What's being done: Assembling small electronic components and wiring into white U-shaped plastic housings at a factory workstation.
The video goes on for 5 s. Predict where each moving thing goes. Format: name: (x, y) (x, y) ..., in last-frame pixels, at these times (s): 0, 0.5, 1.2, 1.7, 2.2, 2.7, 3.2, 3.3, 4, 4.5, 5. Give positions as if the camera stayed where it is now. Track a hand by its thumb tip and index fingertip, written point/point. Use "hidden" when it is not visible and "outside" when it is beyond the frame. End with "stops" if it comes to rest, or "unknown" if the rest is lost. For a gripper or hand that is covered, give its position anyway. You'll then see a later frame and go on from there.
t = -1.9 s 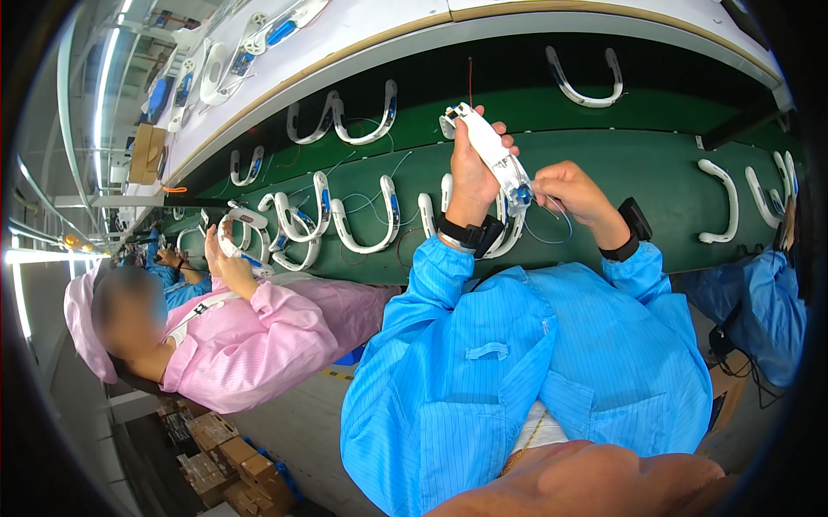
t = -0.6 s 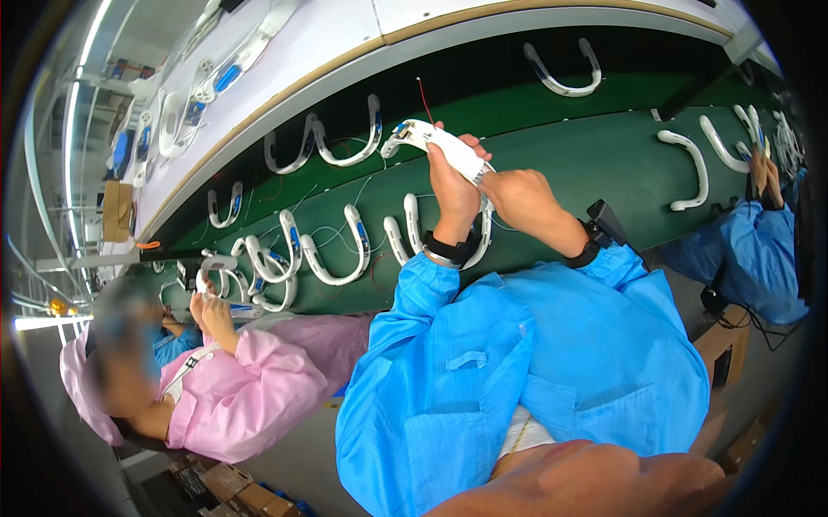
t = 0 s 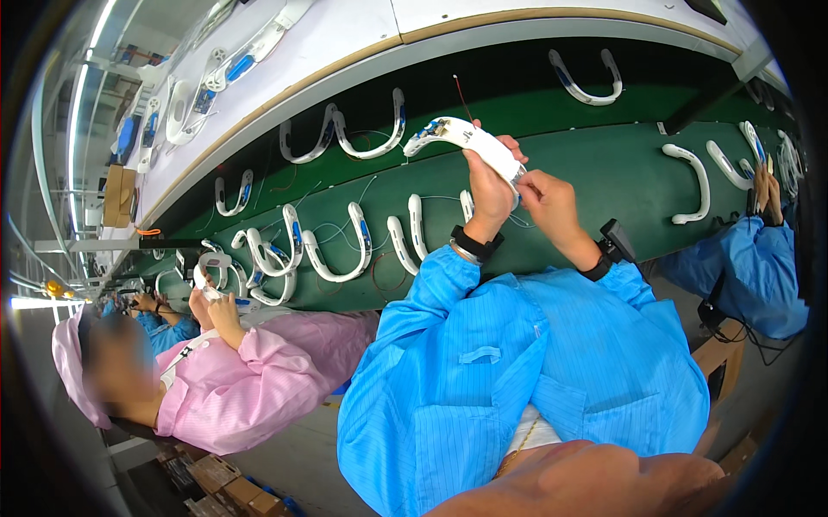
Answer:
white U-shaped housing with wiring: (484, 145) (480, 134) (519, 105) (517, 108) (547, 106) stops
white U-shaped housing with wiring: (370, 154) (370, 154) (370, 154) (370, 154) (423, 95) (447, 112) (462, 286) (465, 322) (452, 216) (449, 183) (436, 181)
left hand: (460, 150)/(481, 124) (514, 155)/(476, 122) (530, 151)/(520, 120) (517, 122)/(520, 117) (440, 144)/(438, 138) (440, 112)/(443, 108) (428, 150)/(425, 140) (438, 161)/(432, 148) (461, 162)/(451, 150) (402, 147)/(414, 147) (399, 148)/(412, 149)
right hand: (519, 193)/(524, 191) (528, 178)/(530, 157) (521, 127)/(515, 109) (562, 92)/(564, 91) (555, 121)/(559, 114) (481, 169)/(474, 148) (567, 131)/(561, 111) (584, 126)/(589, 95) (513, 187)/(513, 190) (492, 196)/(493, 198) (490, 186)/(490, 188)

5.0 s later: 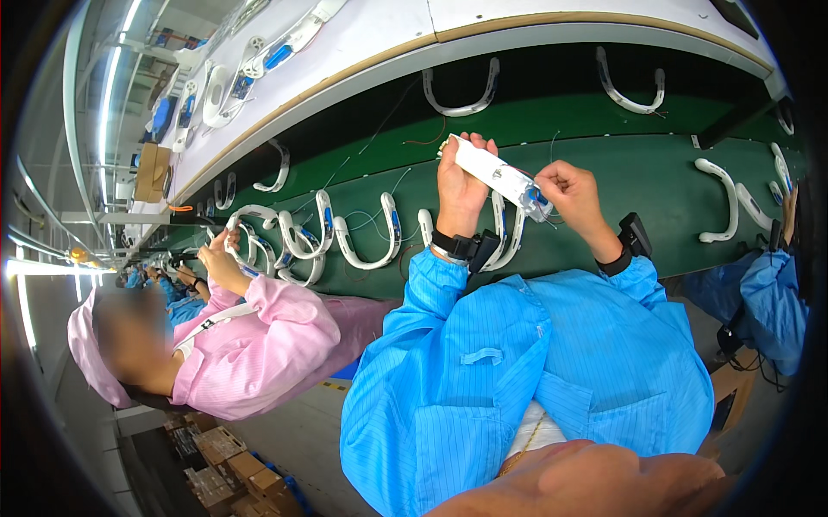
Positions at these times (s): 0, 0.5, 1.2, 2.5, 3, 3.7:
white U-shaped housing with wiring: (493, 172) (492, 164) (489, 163) (503, 153) (514, 137) (567, 145)
left hand: (452, 140)/(464, 141) (463, 142)/(479, 139) (448, 145)/(471, 137) (488, 148)/(487, 133) (535, 162)/(533, 142) (550, 165)/(549, 149)
right hand: (540, 184)/(540, 186) (529, 184)/(532, 176) (534, 192)/(539, 183) (544, 176)/(544, 159) (504, 131)/(514, 129) (520, 98)/(551, 113)

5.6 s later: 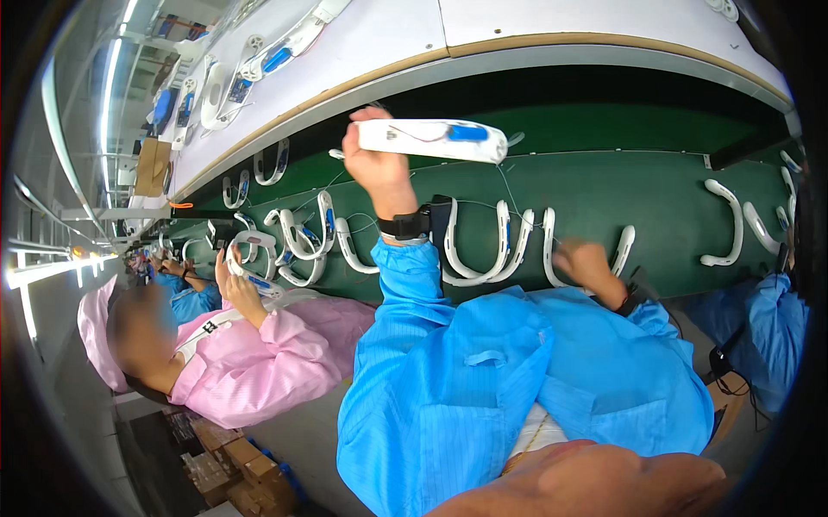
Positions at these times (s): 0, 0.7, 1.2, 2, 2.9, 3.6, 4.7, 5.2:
white U-shaped housing with wiring: (420, 137) (440, 166) (489, 173) (471, 160) (469, 177) (472, 184) (466, 183) (462, 184)
left hand: (350, 131)/(352, 122) (424, 143)/(416, 132) (521, 170)/(516, 152) (422, 127)/(421, 119) (440, 140)/(450, 135) (449, 149)/(457, 144) (475, 163)/(460, 147) (487, 170)/(466, 150)
right hand: (567, 264)/(568, 261) (486, 170)/(488, 163) (469, 143)/(479, 133) (538, 169)/(519, 179) (492, 206)/(501, 225) (495, 212)/(505, 214) (518, 204)/(520, 198) (522, 208)/(523, 179)

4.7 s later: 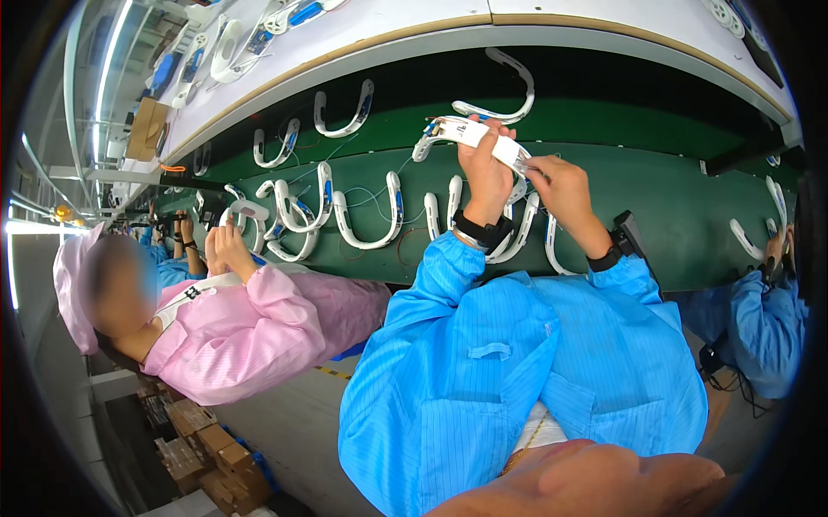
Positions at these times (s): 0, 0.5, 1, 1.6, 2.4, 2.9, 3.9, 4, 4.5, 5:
white U-shaped housing with wiring: (492, 142) (489, 141) (496, 139) (500, 138) (500, 136) (518, 122) (581, 113) (602, 115) stops
white U-shaped housing with wiring: (343, 132) (343, 132) (343, 132) (343, 132) (343, 132) (343, 132) (428, 105) (437, 102) (484, 129) (473, 226)
left hand: (494, 132)/(479, 118) (507, 139)/(486, 119) (508, 138)/(487, 120) (515, 137)/(493, 117) (536, 147)/(519, 126) (547, 160)/(543, 137) (459, 111)/(456, 106) (469, 110)/(464, 103) (443, 90)/(459, 90) (437, 122)/(446, 117)
right hand: (531, 176)/(534, 171) (535, 181)/(539, 153) (537, 179)/(542, 145) (545, 182)/(548, 179) (548, 174)/(549, 158) (527, 153)/(515, 131) (613, 111)/(618, 111) (629, 122)/(643, 120) (536, 166)/(529, 138) (618, 172)/(606, 161)

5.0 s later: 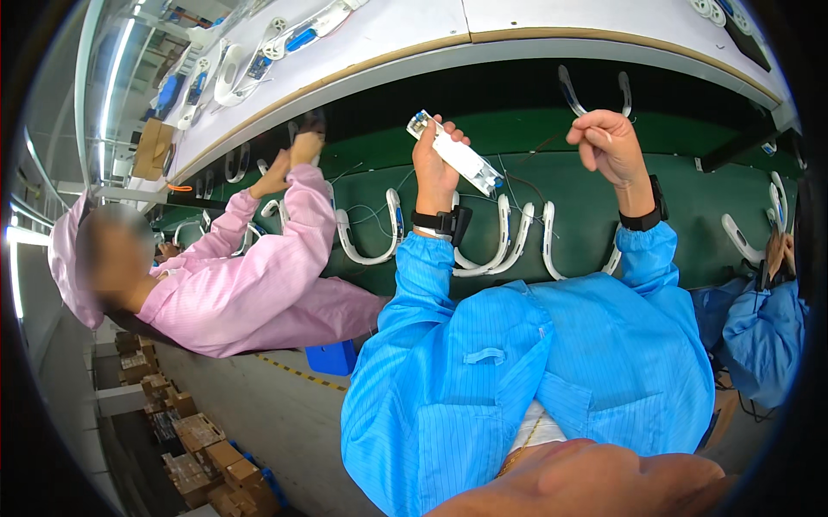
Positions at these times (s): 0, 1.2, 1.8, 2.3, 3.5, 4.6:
white U-shaped housing with wiring: (458, 155) (428, 140) (429, 132) (426, 136) (420, 134) (460, 156)
left hand: (431, 124)/(439, 120) (414, 125)/(419, 121) (427, 129)/(429, 125) (402, 139)/(426, 130) (406, 140)/(430, 132) (451, 130)/(458, 122)
right hand: (592, 138)/(579, 129) (485, 173)/(495, 171) (485, 163)/(483, 147) (491, 166)/(488, 159) (502, 166)/(497, 152) (486, 106)/(479, 105)

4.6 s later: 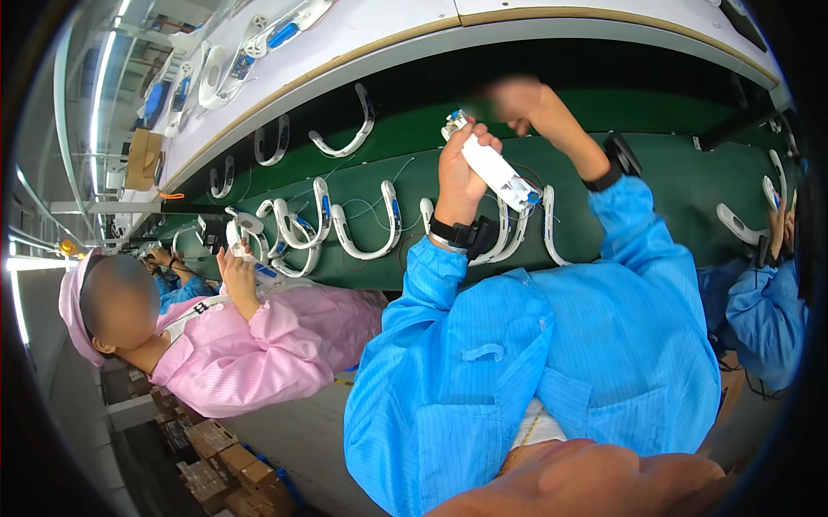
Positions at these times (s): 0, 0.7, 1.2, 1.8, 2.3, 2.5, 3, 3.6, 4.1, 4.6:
white U-shaped housing with wiring: (492, 168) (490, 149) (463, 134) (453, 140) (478, 145) (478, 145) (485, 138) (487, 137) (495, 139) (525, 138)
left hand: (468, 128)/(475, 118) (449, 117)/(454, 119) (401, 104)/(405, 106) (390, 120)/(411, 116) (425, 111)/(449, 110) (426, 109)/(450, 107) (430, 117)/(463, 109) (435, 135)/(474, 110) (447, 134)/(482, 111) (478, 125)/(517, 111)
right hand: (505, 100)/(495, 98) (530, 164)/(537, 133) (530, 177)/(507, 176) (548, 160)/(549, 166) (520, 185)/(527, 196) (523, 179)/(528, 190) (521, 167)/(522, 170) (525, 178)/(526, 166) (529, 184)/(539, 163) (555, 185)/(564, 154)

